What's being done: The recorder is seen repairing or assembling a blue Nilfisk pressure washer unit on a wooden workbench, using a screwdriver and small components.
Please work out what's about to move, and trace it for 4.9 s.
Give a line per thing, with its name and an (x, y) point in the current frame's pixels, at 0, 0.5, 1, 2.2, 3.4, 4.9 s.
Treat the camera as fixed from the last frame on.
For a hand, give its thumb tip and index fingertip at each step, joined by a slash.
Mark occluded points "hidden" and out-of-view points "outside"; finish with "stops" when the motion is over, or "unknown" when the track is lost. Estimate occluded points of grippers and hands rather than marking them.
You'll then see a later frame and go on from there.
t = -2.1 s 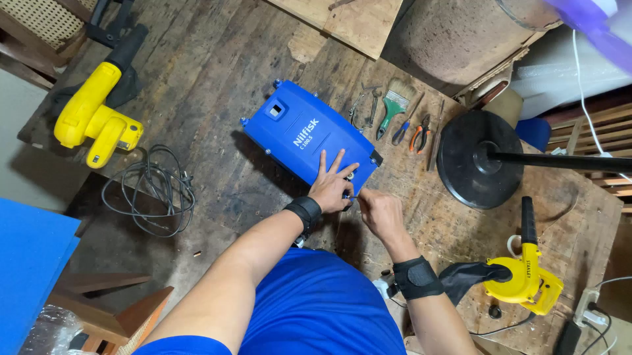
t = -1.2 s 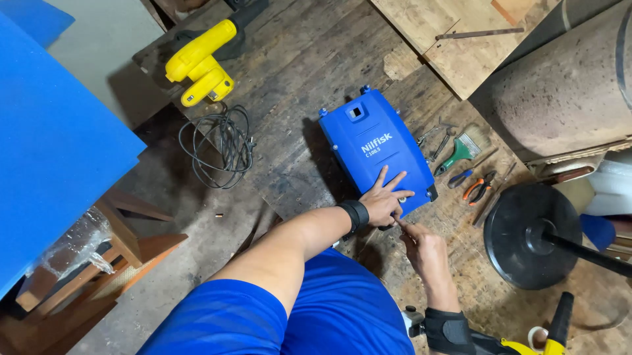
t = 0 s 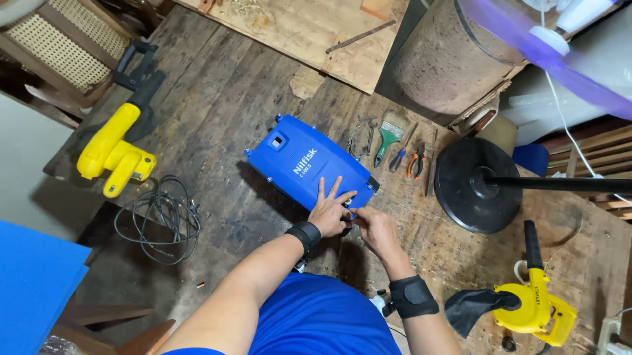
right hand: (356, 220)/(353, 211) (354, 222)/(360, 218) (358, 234)/(354, 224) (359, 224)/(362, 220) (354, 216)/(359, 214) (350, 224)/(353, 221)

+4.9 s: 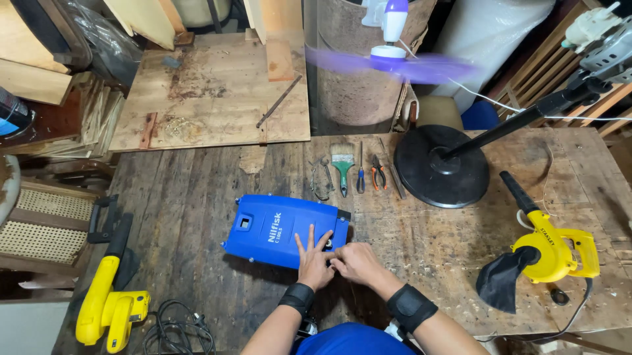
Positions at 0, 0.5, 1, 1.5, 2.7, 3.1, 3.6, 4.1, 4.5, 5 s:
right hand: (332, 263)/(335, 259) (339, 265)/(338, 257) (337, 261)/(346, 259) (346, 267)/(342, 259) (340, 263)/(340, 254) (341, 262)/(341, 256) (339, 258)/(347, 259) (344, 265)/(343, 260) (332, 265)/(340, 260) (337, 257)/(338, 249)

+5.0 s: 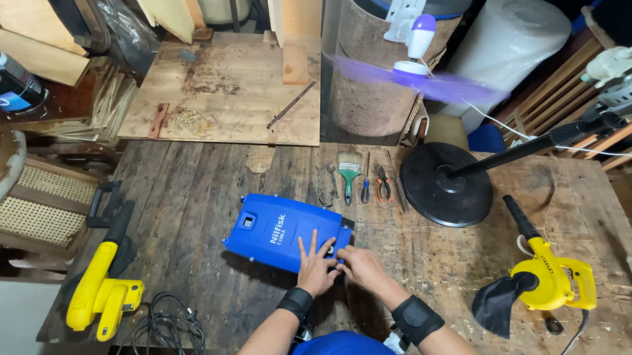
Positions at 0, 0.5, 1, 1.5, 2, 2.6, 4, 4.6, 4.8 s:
right hand: (339, 265)/(341, 258) (340, 267)/(344, 263) (340, 268)/(345, 269) (354, 282)/(346, 269) (353, 276)/(350, 270) (336, 270)/(344, 270) (333, 267)/(341, 271) (343, 267)/(336, 261) (347, 263)/(341, 259)

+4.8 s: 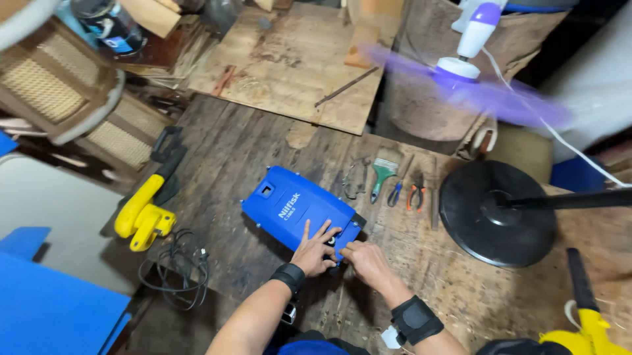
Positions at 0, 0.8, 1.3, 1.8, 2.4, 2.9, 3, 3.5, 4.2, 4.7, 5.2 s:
blue Nilfisk pressure washer: (299, 213) (304, 217) (303, 217) (301, 217) (294, 214) (292, 217) (293, 217) (302, 220) (303, 218) (311, 222) (315, 218)
small metal hex key: (341, 252) (332, 258) (333, 262) (338, 265) (333, 262) (331, 266) (332, 267) (387, 296) (428, 322) (428, 295) hidden
left hand: (333, 269)/(334, 264) (333, 273)/(339, 263) (334, 271)/(337, 265) (335, 273)/(335, 269) (330, 269)/(329, 268) (328, 268)/(327, 268) (328, 270)/(328, 269) (329, 280)/(339, 266) (334, 278)/(347, 231) (337, 252)/(337, 241) (337, 248)/(336, 245)
right hand: (348, 260)/(344, 255) (337, 266)/(334, 259) (333, 266)/(342, 265) (338, 268)/(349, 269) (331, 263)/(343, 273) (330, 269)/(340, 275) (334, 268)/(340, 272) (388, 302)/(394, 306) (428, 328)/(432, 334) (427, 295)/(428, 298) (417, 295)/(416, 295)

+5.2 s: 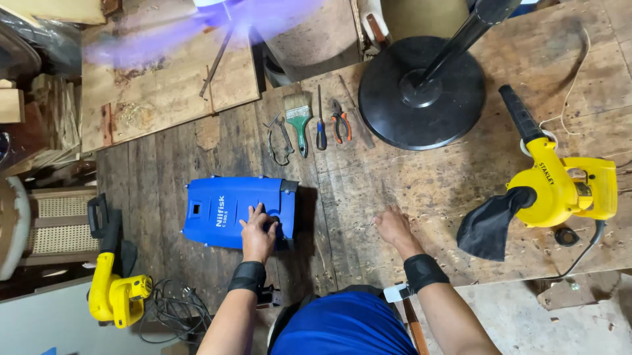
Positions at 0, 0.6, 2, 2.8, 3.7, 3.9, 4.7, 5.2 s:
blue Nilfisk pressure washer: (239, 212) (241, 214) (237, 216) (237, 215) (222, 228) (210, 228) (242, 230) (212, 235)
small metal hex key: hidden hidden hidden (378, 217) (374, 206) (375, 210) (374, 225) (366, 227)
left hand: (276, 225)/(273, 222) (276, 226)/(272, 222) (274, 227)/(270, 223) (281, 229)/(260, 207) (211, 264)/(210, 262) (204, 244)/(192, 232) (238, 178)/(244, 172) (193, 189)/(197, 180)
right hand: (374, 219)/(375, 218) (367, 213)/(375, 215) (369, 216)/(373, 215) (377, 216)/(381, 214) (374, 199)/(386, 199) (375, 203)/(382, 208) (375, 222)/(380, 226) (361, 225)/(369, 225)

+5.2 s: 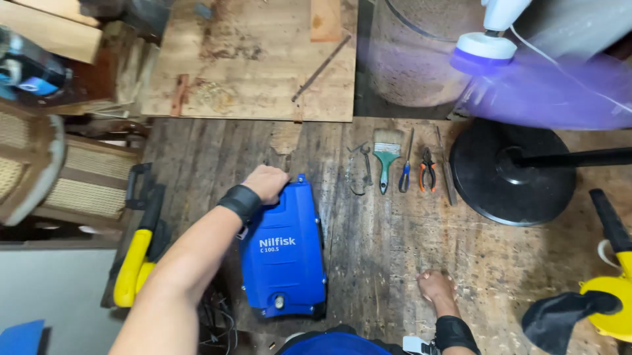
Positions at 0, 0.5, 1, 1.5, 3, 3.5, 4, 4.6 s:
blue Nilfisk pressure washer: (282, 248) (249, 226) (244, 233) (238, 235) (290, 242) (296, 241) (295, 247) (279, 255)
small metal hex key: (420, 276) (411, 272) (421, 276) (440, 298) hidden hidden (351, 260) (322, 270)
left hand: (276, 194)/(281, 185) (239, 210)/(247, 176) (260, 248)/(245, 209) (260, 248)/(243, 213) (287, 266)/(244, 252) (316, 261)/(268, 259) (320, 269)/(313, 258) (315, 278)/(309, 269)
right hand: (415, 274)/(420, 275) (409, 271)/(415, 270) (422, 276)/(425, 276) (436, 296)/(439, 297) (411, 258)/(413, 255) (403, 253)/(404, 248) (352, 263)/(354, 258) (333, 272)/(327, 264)

